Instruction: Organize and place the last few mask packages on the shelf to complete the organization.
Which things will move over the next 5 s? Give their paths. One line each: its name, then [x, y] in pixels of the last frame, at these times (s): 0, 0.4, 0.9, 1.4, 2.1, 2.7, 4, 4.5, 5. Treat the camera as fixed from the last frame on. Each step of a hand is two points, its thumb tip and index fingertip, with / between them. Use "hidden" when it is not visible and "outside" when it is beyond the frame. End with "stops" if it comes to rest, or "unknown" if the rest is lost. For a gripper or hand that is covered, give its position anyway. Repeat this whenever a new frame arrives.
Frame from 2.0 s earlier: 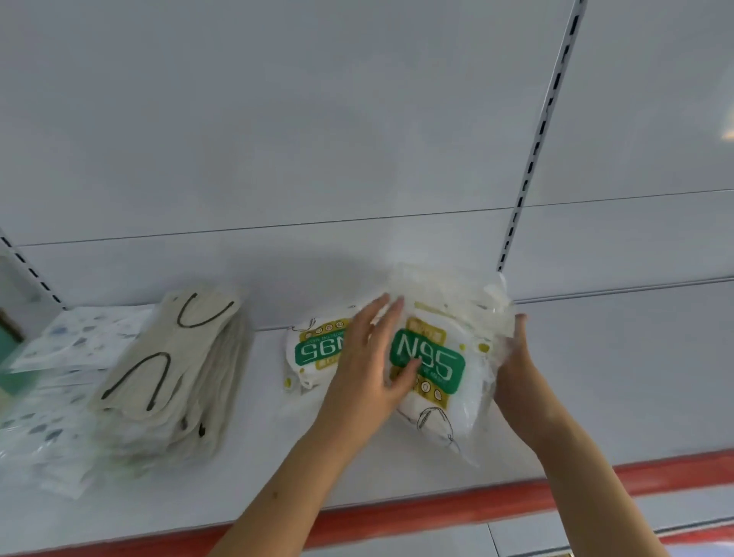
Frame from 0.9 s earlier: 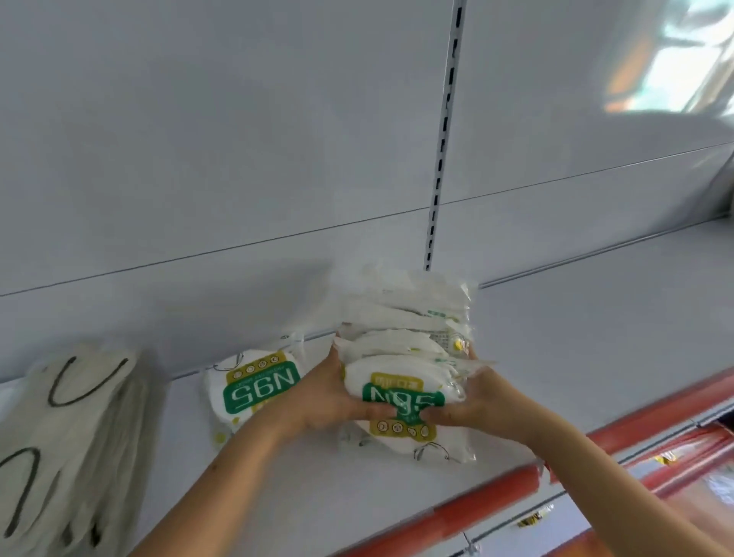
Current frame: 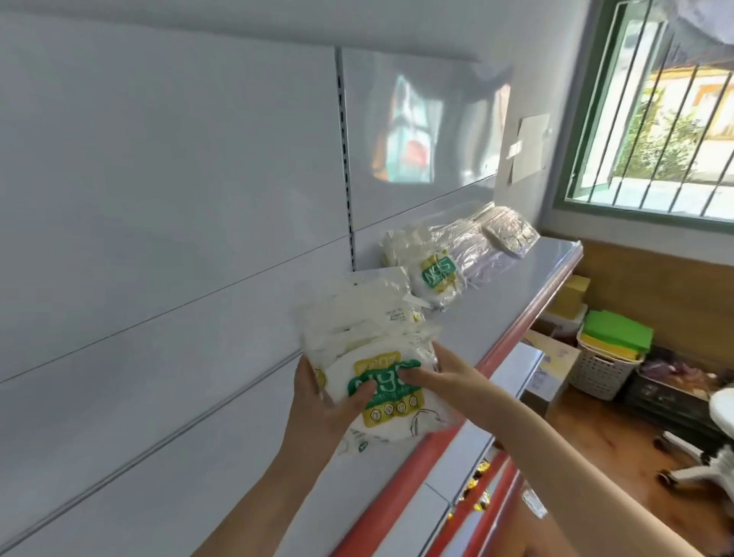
bundle of N95 mask packs: [369, 362] [374, 299] [393, 284] [379, 289] hidden hidden [375, 277] stops
single N95 mask pack: hidden hidden hidden hidden hidden hidden [180, 482] [412, 304] [411, 308]
left hand: [388, 386]/[345, 345] [395, 305]/[347, 298] [400, 281]/[370, 284] [388, 295]/[379, 287] outside unknown
right hand: [394, 374]/[393, 350] [399, 301]/[413, 270] [428, 287]/[439, 283] [452, 269]/[454, 263] outside unknown

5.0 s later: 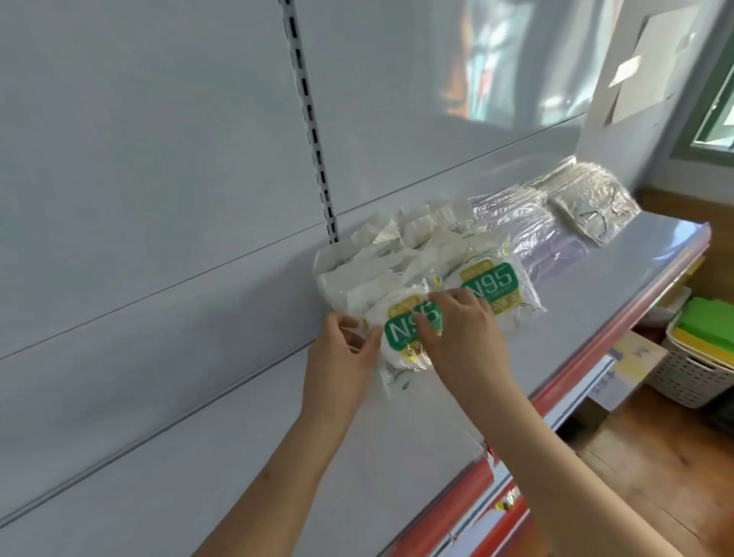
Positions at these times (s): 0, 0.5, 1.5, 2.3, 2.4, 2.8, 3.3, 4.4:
left hand: [379, 324]/[358, 325] outside unknown
right hand: [418, 311]/[431, 285] outside unknown

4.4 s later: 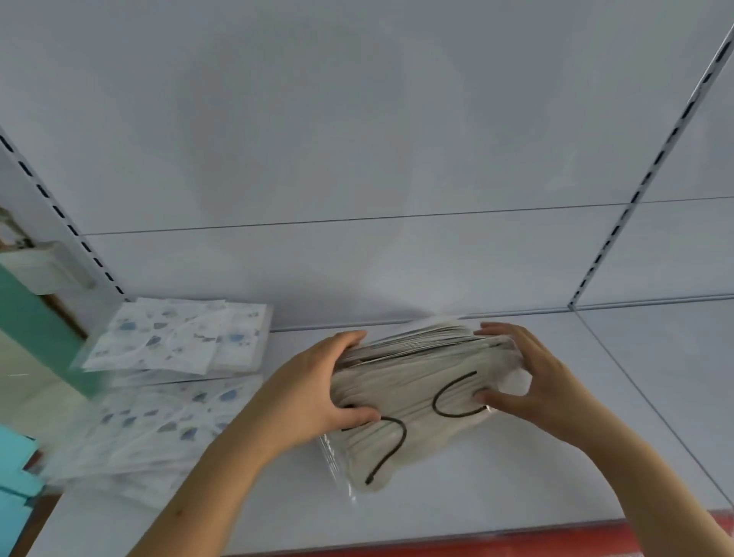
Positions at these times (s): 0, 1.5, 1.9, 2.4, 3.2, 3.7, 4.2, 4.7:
stack of beige masks with black loops: [419, 396] [394, 383] [399, 382] [395, 377] [423, 369] [413, 353] [416, 368] [429, 372]
left hand: [383, 416]/[368, 324] [358, 429]/[307, 338] [361, 430]/[332, 362] [356, 429]/[313, 332] [345, 390]/[338, 344] [352, 363]/[335, 324] [364, 401]/[344, 343] [381, 427]/[324, 306]
right hand: [475, 399]/[477, 334] [442, 404]/[423, 337] [503, 355]/[446, 321] [407, 304]/[411, 303] [437, 286]/[411, 303] [497, 395]/[463, 281] [480, 422]/[486, 304] [489, 399]/[475, 289]

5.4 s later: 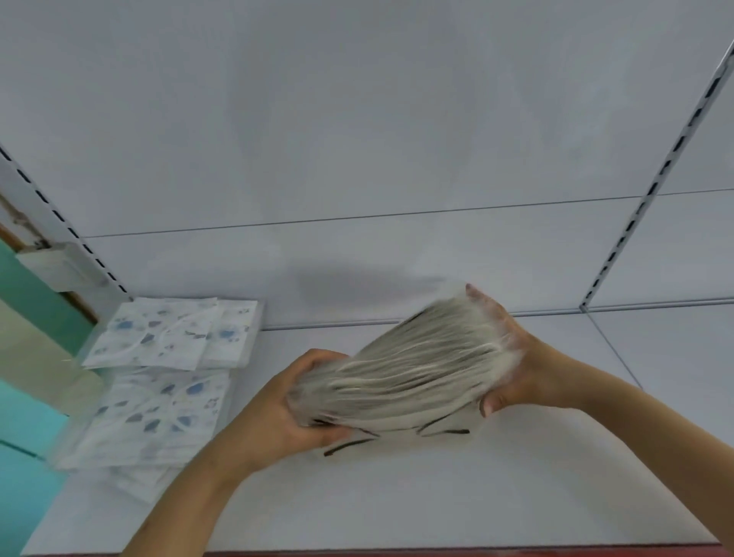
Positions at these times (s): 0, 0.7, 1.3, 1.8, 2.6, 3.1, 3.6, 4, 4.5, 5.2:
stack of beige masks with black loops: [407, 373] [529, 389] outside outside outside outside outside stops
stack of white blue-patterned masks: [149, 421] [149, 421] [149, 421] [149, 421] [149, 421] [149, 421] [149, 421] [149, 421] [149, 421] [139, 447]
left hand: [352, 433]/[351, 369] [517, 402]/[512, 360] outside outside outside outside outside [692, 437]/[573, 386] [133, 450]/[107, 440] [104, 420]/[85, 431]
right hand: [472, 408]/[461, 287] [611, 425]/[622, 370] outside outside outside outside outside [607, 306]/[539, 264] [244, 335]/[271, 334] [148, 438]/[158, 432]

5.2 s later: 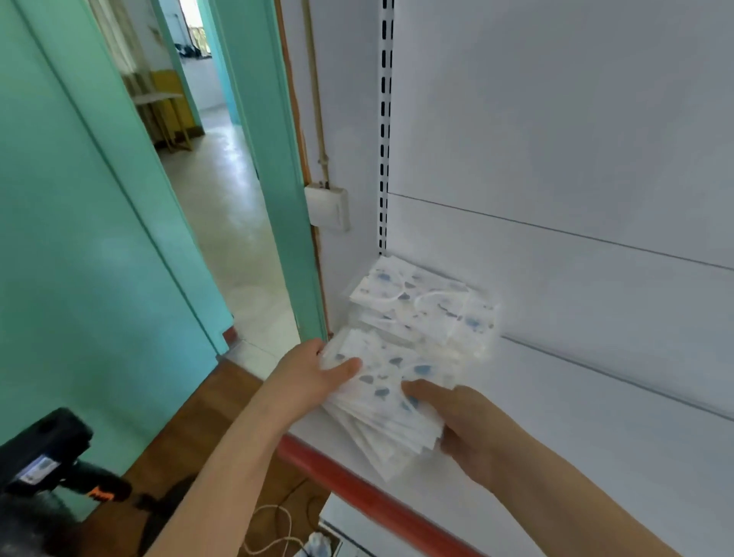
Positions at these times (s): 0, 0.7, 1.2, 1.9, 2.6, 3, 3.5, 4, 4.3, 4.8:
stack of white blue-patterned masks: [384, 390] [495, 438] outside outside outside outside stops
stack of white blue-patterned masks: [424, 304] [424, 304] [424, 304] [424, 304] [424, 304] [424, 304] [424, 304] [412, 323] [445, 363] [441, 408]
left hand: [362, 354]/[340, 354] [455, 469]/[452, 371] outside outside outside outside [363, 271]/[347, 259] [394, 306]/[381, 292] [408, 393]/[399, 290] [408, 435]/[408, 330]
right hand: [401, 389]/[398, 385] [520, 479]/[553, 401] outside outside outside outside [492, 308]/[491, 326] [422, 316]/[417, 309] [449, 404]/[497, 319] [463, 450]/[491, 376]

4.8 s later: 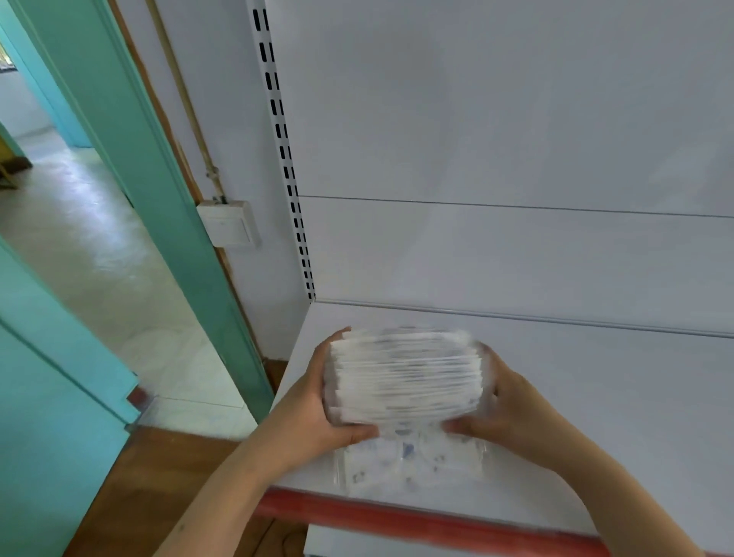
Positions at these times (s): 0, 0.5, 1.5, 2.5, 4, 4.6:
stack of white blue-patterned masks: [407, 396] [421, 407] outside outside outside outside
left hand: [387, 435]/[358, 330] [385, 458]/[371, 354] outside/[720, 370] outside outside outside
right hand: [440, 428]/[445, 351] [445, 443]/[452, 346] outside outside outside outside

